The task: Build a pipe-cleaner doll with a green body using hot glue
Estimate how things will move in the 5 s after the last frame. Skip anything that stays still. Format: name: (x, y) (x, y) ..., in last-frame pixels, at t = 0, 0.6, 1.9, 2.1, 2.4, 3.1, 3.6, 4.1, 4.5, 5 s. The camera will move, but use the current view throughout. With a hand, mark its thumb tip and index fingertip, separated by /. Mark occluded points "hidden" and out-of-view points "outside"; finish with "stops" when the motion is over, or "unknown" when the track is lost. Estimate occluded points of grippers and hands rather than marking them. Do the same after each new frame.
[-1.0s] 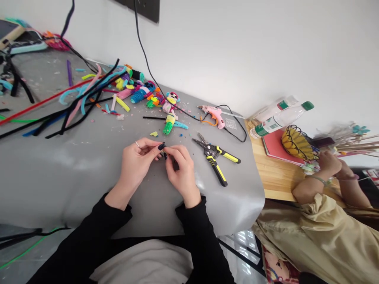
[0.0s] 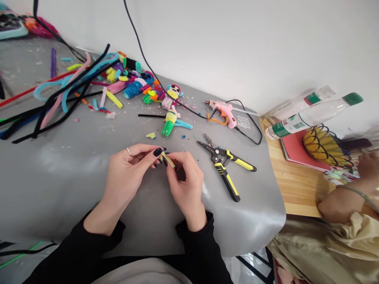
small folded yellow pipe-cleaner piece: (167, 159) (162, 158) (158, 158) (159, 159) (162, 162) (162, 160) (164, 160) (165, 164) (165, 164) (168, 158)
left hand: (163, 151)/(160, 150) (161, 152)/(161, 152) (160, 150)/(158, 154) (160, 152)/(158, 157) (161, 155)/(162, 159) (161, 151)/(160, 155) (163, 151)/(162, 155) (166, 156)/(167, 160) (165, 157)/(169, 161) (164, 160)/(173, 157)
right hand: (171, 162)/(164, 160) (172, 161)/(165, 162) (169, 164)/(159, 164) (171, 163)/(160, 165) (173, 162)/(162, 166) (174, 162)/(165, 162) (177, 161)/(170, 164) (177, 160)/(171, 164) (177, 160)/(172, 164) (179, 159)/(175, 162)

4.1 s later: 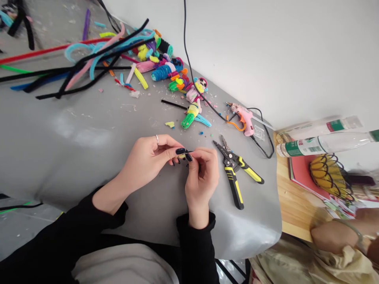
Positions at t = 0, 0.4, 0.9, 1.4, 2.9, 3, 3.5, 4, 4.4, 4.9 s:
small folded yellow pipe-cleaner piece: (182, 155) (182, 156) (186, 150) (187, 151) (185, 147) (184, 148) (183, 149) (184, 151) (183, 147) (181, 143)
left hand: (185, 148)/(184, 152) (184, 149)/(185, 154) (182, 151)/(190, 150) (180, 151)/(191, 154) (182, 144)/(181, 152) (182, 144)/(181, 152) (182, 144)/(180, 152) (181, 147)/(179, 157) (183, 145)/(180, 154) (184, 140)/(178, 151)
right hand: (194, 155)/(189, 157) (194, 154)/(190, 157) (197, 154)/(193, 156) (196, 155)/(192, 158) (192, 156)/(188, 152) (192, 155)/(188, 151) (191, 154)/(187, 153) (188, 155)/(186, 162) (187, 156)/(182, 155) (186, 160)/(177, 146)

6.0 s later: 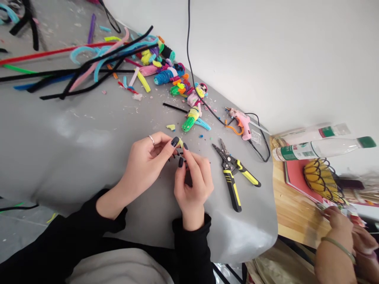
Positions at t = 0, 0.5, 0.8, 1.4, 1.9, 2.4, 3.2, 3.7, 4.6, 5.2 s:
small folded yellow pipe-cleaner piece: (181, 144) (180, 144) (180, 143) (181, 142) (178, 138) (183, 144) (189, 154) (190, 155) stops
yellow and black wire cutters: (232, 167) (232, 167) (232, 167) (232, 167) (232, 167) (230, 167) (211, 195) (209, 197) (211, 192) (218, 193)
left hand: (181, 140)/(177, 148) (179, 141)/(178, 151) (178, 142)/(178, 151) (180, 144)/(179, 154) (181, 138)/(180, 144) (184, 143)/(178, 152) (186, 151)/(183, 159) (185, 153)/(182, 162) (182, 155)/(182, 162) (179, 153)/(182, 159)
right hand: (186, 163)/(180, 147) (184, 163)/(177, 150) (182, 162)/(175, 149) (180, 162)/(171, 149) (230, 182)/(245, 166) (238, 180)/(241, 168) (215, 212)/(217, 199) (212, 211)/(214, 199) (216, 207)/(212, 196) (224, 206)/(217, 202)

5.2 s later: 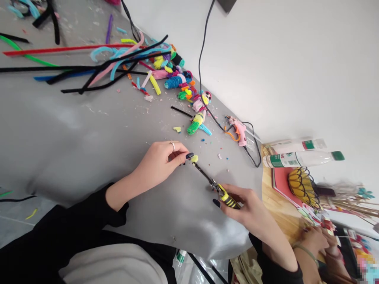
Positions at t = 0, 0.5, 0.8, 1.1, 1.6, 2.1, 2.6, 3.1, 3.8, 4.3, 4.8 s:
small folded yellow pipe-cleaner piece: (194, 159) (195, 159) (195, 159) (194, 155) (196, 160) (196, 169) (195, 166) (190, 157) (184, 142) hidden hidden
yellow and black wire cutters: (219, 190) (218, 191) (218, 191) (217, 193) (239, 173) (247, 173) stops
pipe-cleaner doll with green body and yellow head: (196, 123) (196, 123) (196, 123) (196, 123) (196, 123) (196, 123) (196, 123) (196, 123) (199, 126) (198, 151) (180, 141)
left hand: (184, 154)/(186, 159) (186, 155)/(187, 161) (188, 155)/(187, 160) (187, 153)/(187, 157) (190, 156)/(189, 162) (191, 162)/(186, 173) (192, 162)/(186, 173) (190, 154)/(182, 163) (179, 142)/(179, 150) (180, 145)/(182, 131) (183, 135)/(178, 125)
right hand: (221, 204)/(214, 201) (216, 204)/(209, 194) (214, 203)/(208, 193) (217, 204)/(214, 192) (232, 172)/(237, 161) (199, 170)/(195, 170) (197, 165)/(196, 170) (194, 161)/(189, 164) (202, 134)/(209, 127) (199, 160)/(202, 149) (238, 133)/(241, 135)

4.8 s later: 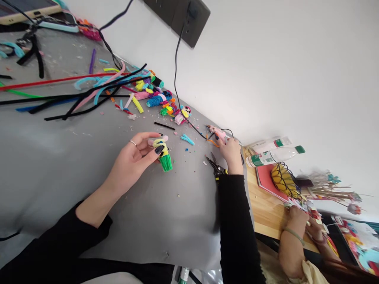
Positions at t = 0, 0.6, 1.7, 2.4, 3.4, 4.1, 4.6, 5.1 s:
small folded yellow pipe-cleaner piece: hidden hidden hidden hidden (165, 158) (174, 157) (174, 165) (170, 162)
pipe-cleaner doll with green body and yellow head: (163, 153) (158, 151) (161, 155) (161, 155) (142, 146) (149, 151) (156, 156) (159, 159)
pink hot glue gun: (221, 136) (229, 135) (205, 147) (205, 149) (217, 148) stops
left hand: (164, 147)/(161, 138) (156, 142)/(157, 137) (159, 148)/(160, 140) (158, 148)/(161, 140) (136, 139)/(137, 128) (146, 141)/(147, 133) (154, 147)/(156, 140) (161, 152)/(162, 144)
right hand: (219, 139)/(223, 140) (222, 144)/(230, 146) (207, 154)/(210, 162) (208, 156)/(211, 165) (197, 151)/(189, 147) (183, 159)/(175, 157) (180, 163)/(178, 159) (178, 163)/(173, 162)

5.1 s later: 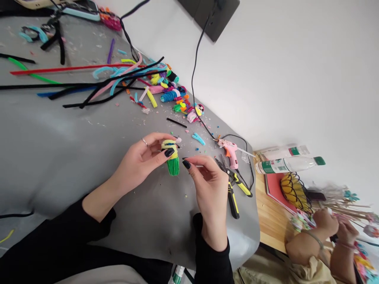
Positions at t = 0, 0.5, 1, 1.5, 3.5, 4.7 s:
pipe-cleaner doll with green body and yellow head: (171, 156) (172, 157) (172, 158) (172, 158) (174, 148) (174, 150)
pink hot glue gun: (230, 151) (230, 151) (230, 151) (230, 151) hidden (221, 149)
left hand: (174, 149)/(175, 141) (176, 151)/(176, 143) (178, 151)/(177, 143) (177, 151)/(177, 143) (172, 155)/(171, 141) (173, 149)/(160, 145)

